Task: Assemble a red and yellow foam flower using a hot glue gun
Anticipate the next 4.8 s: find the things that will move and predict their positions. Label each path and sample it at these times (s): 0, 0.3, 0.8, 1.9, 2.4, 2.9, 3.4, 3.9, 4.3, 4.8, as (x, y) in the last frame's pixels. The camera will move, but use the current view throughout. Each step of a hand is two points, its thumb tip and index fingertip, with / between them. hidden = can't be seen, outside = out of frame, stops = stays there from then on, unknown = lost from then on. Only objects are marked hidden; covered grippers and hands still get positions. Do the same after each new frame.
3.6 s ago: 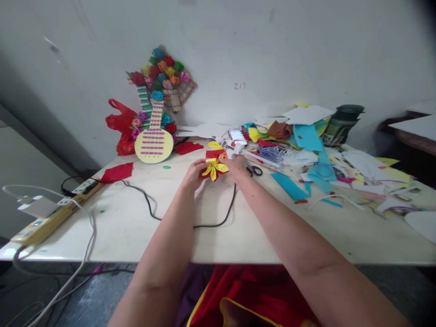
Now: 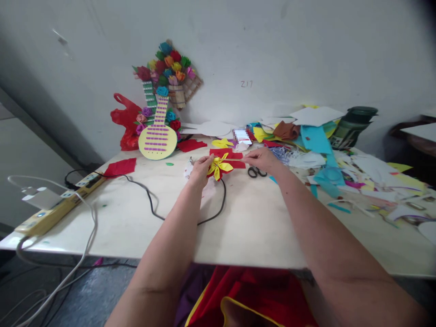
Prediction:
thin wooden stick: (238, 160) (240, 160) (233, 161) (229, 160) (230, 160) (239, 160) (242, 160) (247, 159) stops
left hand: (216, 153)/(215, 158) (217, 153)/(215, 159) (218, 154)/(215, 159) (219, 162)/(218, 162) stops
right hand: (243, 160)/(242, 162) (241, 160)/(241, 161) (233, 161)/(232, 161) (222, 158)/(229, 163) (222, 159)/(229, 163) (223, 158)/(223, 152) (222, 159)/(223, 161) stops

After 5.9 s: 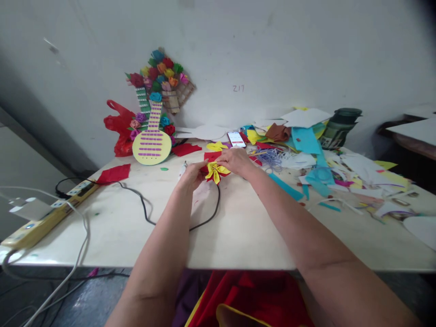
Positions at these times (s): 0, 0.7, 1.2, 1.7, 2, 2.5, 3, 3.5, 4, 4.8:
red and yellow foam flower: (216, 171) (215, 168) (214, 167) (214, 165) (217, 167) (216, 167) (215, 166) (213, 165) (209, 162) (208, 157)
left hand: (209, 161)/(211, 164) (213, 167)/(211, 162) (205, 160)/(207, 161) (209, 160)/(209, 161) (212, 159)/(210, 163) (208, 155)/(210, 161) (215, 164)/(213, 162) (213, 163)/(210, 161) (211, 160)/(207, 158) (207, 158)/(203, 157)
right hand: (217, 162)/(217, 163) (222, 158)/(221, 161) (222, 156)/(221, 161) (220, 157)/(218, 159) (221, 158)/(217, 158) (219, 158)/(217, 158) (219, 157)/(218, 159) (220, 156)/(216, 158) (216, 157)/(211, 155) (218, 155)/(215, 156)

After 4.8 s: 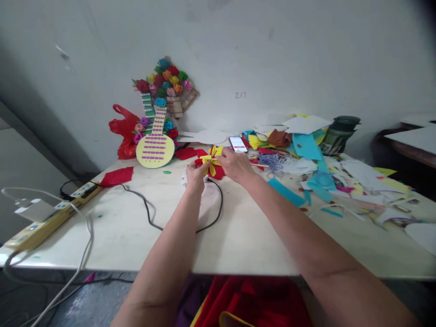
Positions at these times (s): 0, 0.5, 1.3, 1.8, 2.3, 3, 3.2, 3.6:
red and yellow foam flower: (212, 161) (212, 160) (212, 159) (214, 161) (216, 164) (220, 172) stops
thin wooden stick: (241, 163) (242, 160) (231, 149) (229, 152) (233, 149) (232, 153) (231, 153) (227, 155)
right hand: (222, 160)/(218, 161) (224, 159)/(223, 160) (222, 158)/(224, 157) (222, 159)/(224, 160) (225, 159)/(228, 160) (225, 164)/(228, 164) stops

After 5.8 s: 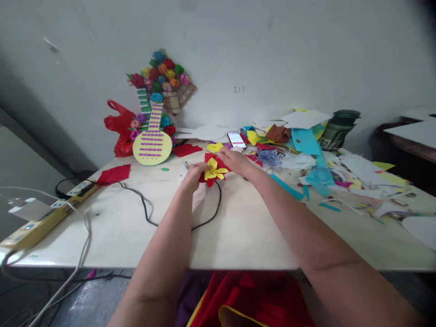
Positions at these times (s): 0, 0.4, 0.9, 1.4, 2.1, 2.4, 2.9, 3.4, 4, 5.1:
thin wooden stick: (228, 156) (228, 157) (230, 160) (229, 161) (232, 164) (235, 164) (239, 165) stops
right hand: (218, 153)/(218, 158) (219, 159)/(213, 157) (219, 162)/(213, 161) (218, 164)/(210, 162) (218, 164)/(209, 160) (215, 164)/(209, 161) (216, 161)/(212, 161) (217, 161)/(214, 163) (217, 164)/(214, 166) (218, 165)/(217, 168)

